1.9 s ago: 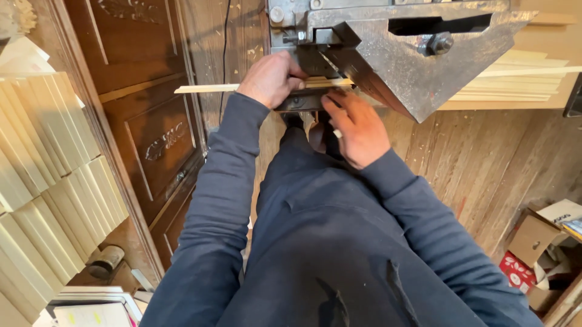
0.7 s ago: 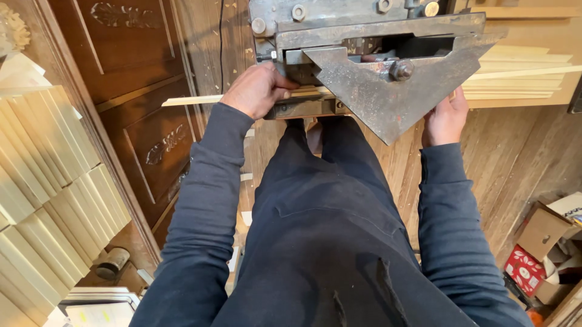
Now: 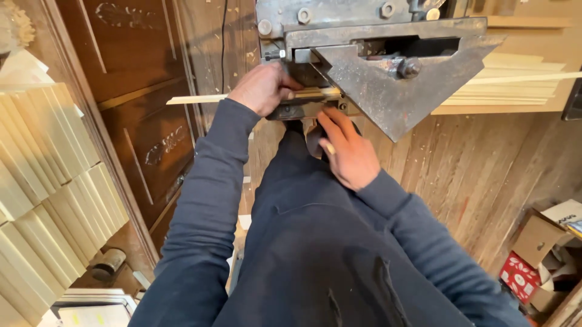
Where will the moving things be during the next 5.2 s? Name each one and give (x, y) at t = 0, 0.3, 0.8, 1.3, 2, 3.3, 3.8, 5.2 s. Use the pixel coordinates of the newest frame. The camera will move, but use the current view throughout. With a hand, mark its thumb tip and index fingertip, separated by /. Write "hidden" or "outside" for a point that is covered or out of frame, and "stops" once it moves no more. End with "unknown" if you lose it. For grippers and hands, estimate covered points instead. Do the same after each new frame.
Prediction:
long thin pale wooden strip: (346, 91) (343, 93) (334, 98) (331, 103) (333, 101) (331, 96) (334, 96) (346, 79)
small pale wood block: (330, 148) (298, 114) (302, 113) hidden hidden hidden hidden (320, 123)
left hand: (290, 95)/(294, 86) (292, 95)/(294, 88) (282, 101)/(276, 95) (228, 96)/(232, 97) (225, 95)/(229, 96) (191, 87)/(186, 80) (186, 89)/(182, 82) (296, 83)/(297, 74)
right hand: (322, 143)/(320, 115) (297, 119)/(302, 82) (300, 116)/(299, 91) (296, 116)/(295, 96) (295, 116)/(294, 95) (291, 115)/(290, 93) (292, 117)/(289, 94) (316, 124)/(311, 95)

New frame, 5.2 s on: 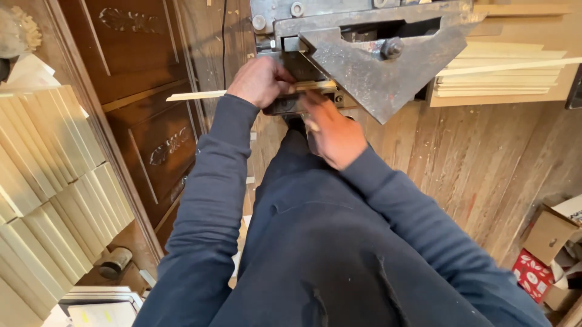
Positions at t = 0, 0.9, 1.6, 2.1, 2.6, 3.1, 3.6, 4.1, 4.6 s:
long thin pale wooden strip: (336, 84) (359, 85) (368, 86) (373, 83) (375, 82) (379, 81) (373, 83) (373, 81) (378, 81)
small pale wood block: (312, 125) hidden hidden hidden (456, 89) hidden hidden hidden hidden
left hand: (290, 89)/(291, 81) (296, 90)/(296, 82) (305, 91)/(305, 81) (303, 89)/(298, 70) (299, 90)/(296, 74) (302, 90)/(300, 73) (303, 90)/(299, 69) (301, 89)/(297, 70) (302, 89)/(298, 63)
right hand: (309, 126)/(303, 100) (429, 77)/(424, 69) (426, 72)/(420, 85) (433, 69)/(419, 85) (455, 95)/(456, 90) (405, 80)/(401, 68) (382, 85)/(383, 74) (382, 86)/(382, 70) (379, 88)/(376, 69)

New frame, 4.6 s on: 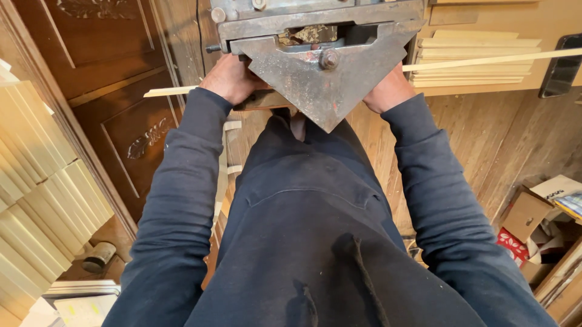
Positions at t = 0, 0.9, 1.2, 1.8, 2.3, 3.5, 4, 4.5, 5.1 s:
long thin pale wooden strip: (350, 74) (349, 74) (348, 74) (345, 75) (344, 71) (350, 70) (334, 69) (328, 71) (339, 65)
left hand: (271, 85)/(267, 56) (271, 80)/(270, 55) (272, 82)/(269, 53) (271, 81)/(269, 58) (273, 82)/(272, 66) (266, 81)/(265, 66) (271, 78)/(270, 65) stops
right hand: (352, 81)/(349, 61) (348, 81)/(344, 63) (347, 82)/(344, 62) (346, 82)/(345, 60) (341, 77)/(348, 59) (347, 80)/(348, 66) (350, 67)/(359, 47) (342, 78)/(353, 51) (350, 67)/(355, 49)

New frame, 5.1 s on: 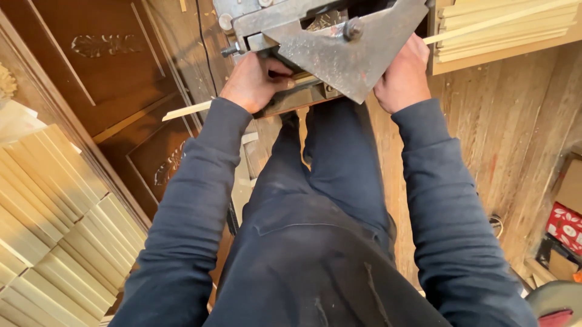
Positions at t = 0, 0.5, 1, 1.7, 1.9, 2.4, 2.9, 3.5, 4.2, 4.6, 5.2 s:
right hand: (366, 63)/(370, 45) (373, 63)/(373, 45) (373, 63)/(371, 45) (375, 65)/(372, 48) (373, 70)/(370, 52) (375, 65)/(372, 50) (370, 64)/(376, 51) (376, 62)/(373, 49) (374, 62)/(371, 50) (372, 64)/(373, 53) (375, 63)/(377, 56)

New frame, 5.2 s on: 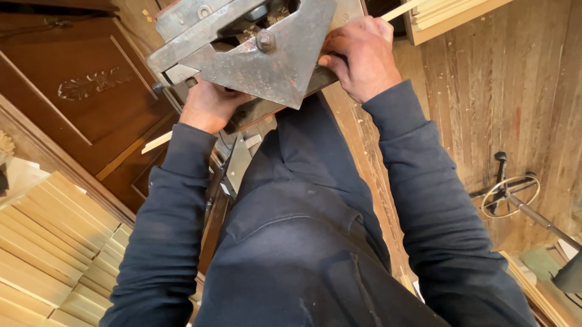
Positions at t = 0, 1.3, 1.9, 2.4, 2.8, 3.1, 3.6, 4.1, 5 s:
long thin pale wooden strip: (305, 61) (303, 65) (302, 68) (301, 67) (299, 56) (298, 70) (311, 66) (244, 100) (250, 96)
left hand: (251, 96)/(238, 78) (250, 95)/(243, 82) (246, 94)/(241, 82) (244, 93)/(239, 81) (246, 91)/(240, 80) (243, 95)/(238, 83) (239, 99)/(236, 89) (244, 99)/(235, 85) (252, 98)/(249, 89)
right hand: (325, 61)/(326, 54) (327, 65)/(319, 55) (320, 63)/(314, 53) (335, 65)/(322, 49) (324, 63)/(318, 52) (320, 66)/(311, 48) (323, 72)/(314, 54) (361, 23)/(370, 11) (415, 21)/(413, 13)

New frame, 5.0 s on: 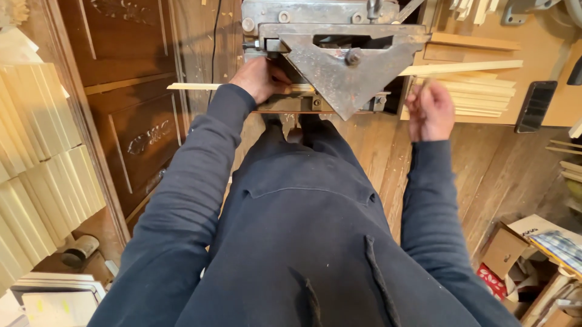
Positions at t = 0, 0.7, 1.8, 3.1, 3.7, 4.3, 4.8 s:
long thin pale wooden strip: (286, 88) (288, 89) (286, 86) (278, 91) (281, 92) (259, 90) (243, 93)
left hand: (288, 90)/(287, 82) (288, 90)/(287, 83) (287, 89)/(287, 81) (284, 91)/(281, 80) (286, 91)/(280, 79) (118, 100)/(115, 89) (168, 92)/(163, 83)
right hand: (426, 90)/(427, 84) (310, 159)/(323, 169) (305, 95)/(312, 75) (286, 127)/(292, 91) (282, 113)/(300, 82) (278, 120)/(288, 84) (273, 124)/(280, 89)

